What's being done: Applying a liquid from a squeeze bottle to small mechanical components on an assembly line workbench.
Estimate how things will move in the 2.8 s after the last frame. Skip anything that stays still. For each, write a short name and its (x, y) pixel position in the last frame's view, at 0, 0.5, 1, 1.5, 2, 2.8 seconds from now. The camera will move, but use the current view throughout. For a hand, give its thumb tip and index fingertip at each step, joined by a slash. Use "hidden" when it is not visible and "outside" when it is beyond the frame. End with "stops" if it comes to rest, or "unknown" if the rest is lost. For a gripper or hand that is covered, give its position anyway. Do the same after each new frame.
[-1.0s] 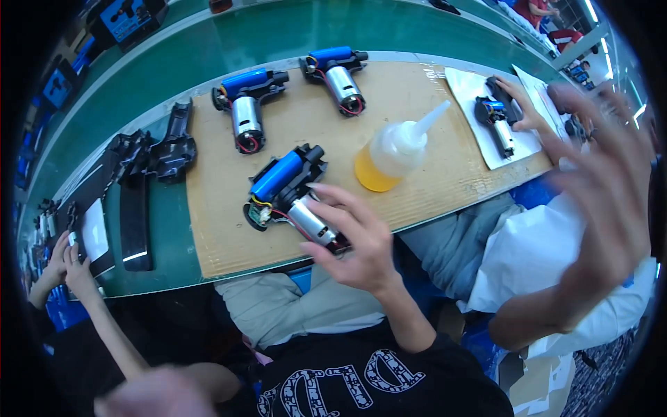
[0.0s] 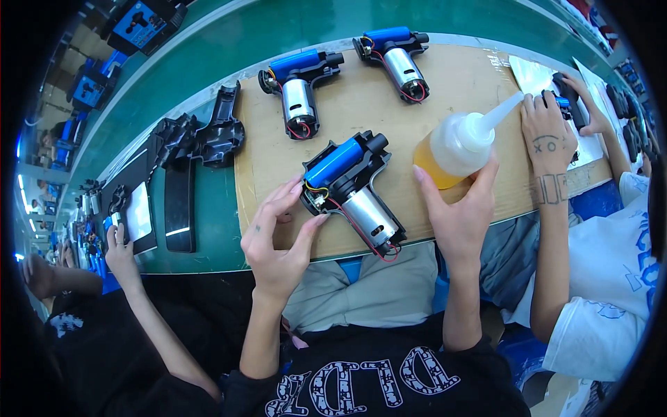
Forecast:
squeeze bottle of yellow liquid: (454, 151) (445, 206) (430, 262) (405, 276) (412, 279) (420, 282)
right hand: (424, 172)/(476, 134) (434, 236)/(477, 179) (439, 284)/(448, 234) (424, 300)/(409, 253) (424, 300)/(415, 264) (426, 309)/(422, 263)

